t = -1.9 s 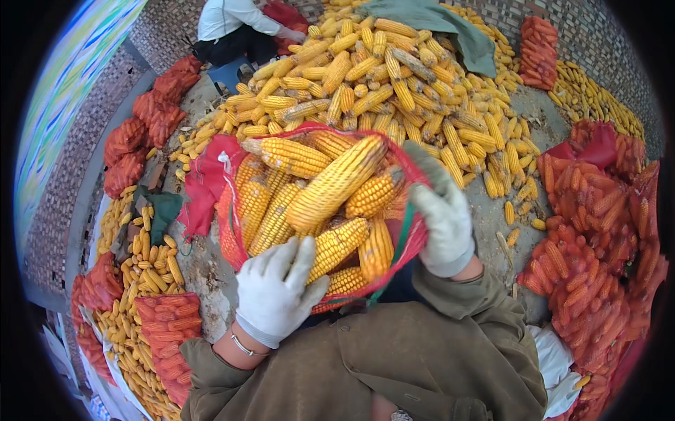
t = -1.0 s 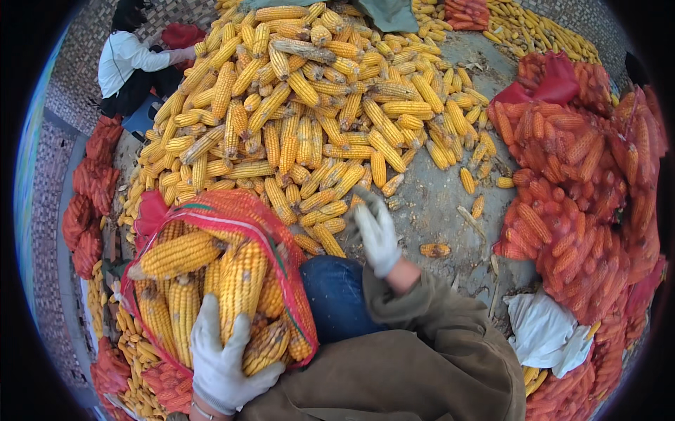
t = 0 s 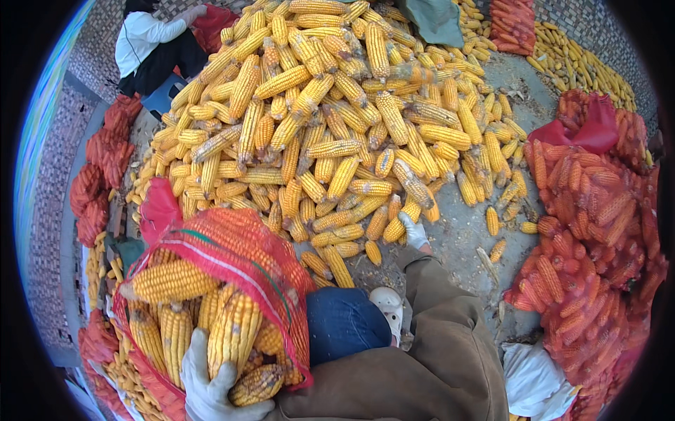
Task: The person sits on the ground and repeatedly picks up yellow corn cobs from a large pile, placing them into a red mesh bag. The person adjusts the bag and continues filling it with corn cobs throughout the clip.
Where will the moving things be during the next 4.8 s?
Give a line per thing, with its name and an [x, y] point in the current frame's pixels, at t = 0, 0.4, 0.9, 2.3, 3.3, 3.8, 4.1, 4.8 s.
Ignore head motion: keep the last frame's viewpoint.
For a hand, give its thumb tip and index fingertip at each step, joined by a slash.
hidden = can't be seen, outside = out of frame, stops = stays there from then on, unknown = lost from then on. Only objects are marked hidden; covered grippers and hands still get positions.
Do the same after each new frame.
red mesh bag of corn: [216, 305] [214, 320] [195, 345] [193, 350] [165, 360] [195, 342] [196, 364] [215, 336]
pair of yellow corn cobs: [403, 221] [430, 246] [278, 317] [157, 395] [162, 378] [157, 419] stops
thick yellow corn cob: hidden hidden hidden hidden outside [258, 411] [227, 387] outside
tapered yellow corn cob: [234, 335] [238, 336] hidden hidden hidden outside stops
left hand: [266, 406]/[226, 362] [269, 402]/[237, 360] [279, 400]/[224, 359] [199, 360]/[192, 348] [117, 375]/[107, 354] [133, 387]/[129, 364] [165, 403]/[141, 369] [179, 401]/[176, 391]
right hand: [398, 213]/[402, 212] [438, 235]/[426, 231] [298, 320]/[285, 249] [224, 355]/[173, 326] [154, 360]/[129, 345] [272, 419]/[224, 396] [250, 372]/[188, 368] [323, 277]/[334, 257]

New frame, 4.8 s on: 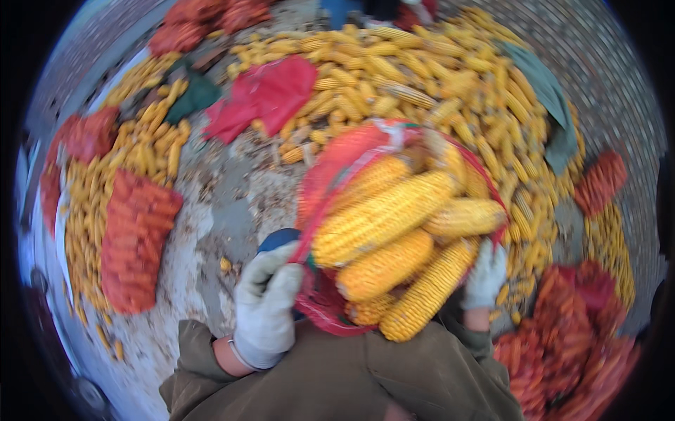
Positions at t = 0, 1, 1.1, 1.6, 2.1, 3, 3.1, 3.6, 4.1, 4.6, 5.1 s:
red mesh bag of corn: [395, 226] [307, 288] [301, 278] [287, 267] [286, 268] [305, 264] [288, 275] [315, 276] [329, 282] [292, 349] [333, 288]
thick yellow corn cob: [427, 292] [427, 292] [427, 292] [322, 296] [372, 270] [337, 318] [332, 322] [318, 334] stops
left hand: [288, 268]/[290, 252] [151, 243]/[174, 226] [153, 255]/[179, 231] [157, 259]/[183, 236] [153, 286]/[168, 249] [171, 280]/[160, 248] [167, 266]/[178, 254] [140, 329]/[158, 337] [222, 365]/[242, 363] [127, 342]/[177, 364] [253, 334]/[250, 297]
right hand: [483, 241]/[484, 235] [488, 262]/[526, 238] [520, 266]/[508, 249] [304, 338]/[280, 277] [373, 329]/[371, 279] [362, 355]/[343, 332] [355, 363]/[332, 339] [485, 188]/[470, 180] [416, 198]/[441, 193] [614, 155]/[585, 199] [426, 249]/[432, 236]

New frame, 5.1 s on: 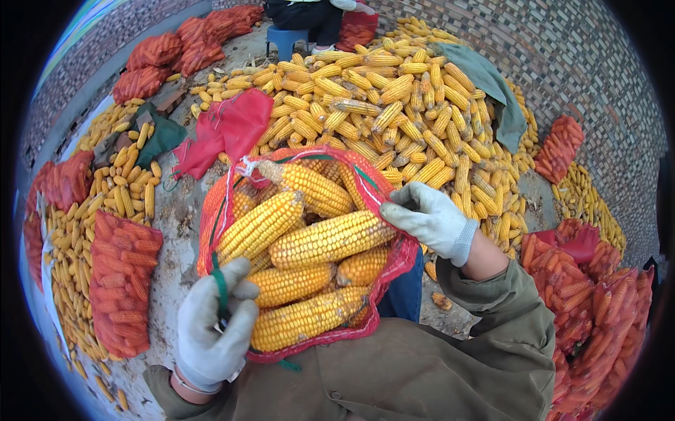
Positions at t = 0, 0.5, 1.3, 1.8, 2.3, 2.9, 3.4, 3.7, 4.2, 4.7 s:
red mesh bag of corn: [308, 253] [313, 226] [343, 228] [242, 250] [247, 236] [267, 213] [271, 213] [289, 239] [245, 184] [288, 231]
left hand: [244, 304]/[238, 266] [315, 335]/[293, 246] [220, 260]/[231, 226] [305, 210]/[292, 172] [214, 140]/[222, 157] [350, 160]/[338, 142] [307, 135]/[326, 145] [297, 136]/[328, 134] [343, 236]/[334, 220] [299, 236]/[303, 127]
right hand: [380, 209]/[388, 205] [370, 280]/[394, 209] [441, 196]/[427, 198] [323, 155]/[312, 157] [408, 129]/[389, 127] [418, 120]/[405, 66] [311, 150]/[314, 57] [336, 195]/[319, 171] [303, 179]/[288, 164] [305, 185]/[282, 212]

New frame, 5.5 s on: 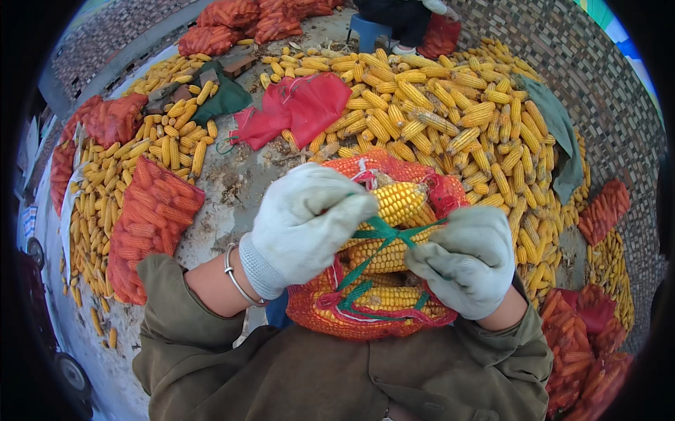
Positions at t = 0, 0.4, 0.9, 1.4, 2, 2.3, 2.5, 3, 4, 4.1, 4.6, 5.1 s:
red mesh bag of corn: [374, 247] [389, 248] [385, 243] [403, 241] [405, 239] [407, 245] [392, 242] [384, 239] [385, 249] [386, 248] [390, 248] [415, 243]
left hand: [366, 210]/[370, 217] [404, 219]/[400, 248] [380, 269]/[356, 271] [391, 246]/[368, 269] [456, 250]/[418, 252] [389, 196]/[401, 171] [371, 259]/[387, 242] [379, 257]/[379, 254] [368, 237]/[388, 233] [360, 233]/[381, 228] [370, 243]/[392, 231] [349, 240]/[361, 238]
right hand: [414, 259]/[428, 258] [468, 250]/[452, 248] [459, 252]/[452, 259] [390, 266]/[388, 213] [381, 279]/[371, 258] [397, 234]/[377, 262] [407, 245]/[387, 258] [403, 258]/[402, 243] [416, 257]/[422, 253] [419, 258]/[422, 249] [415, 256]/[416, 248] [420, 295]/[424, 282]

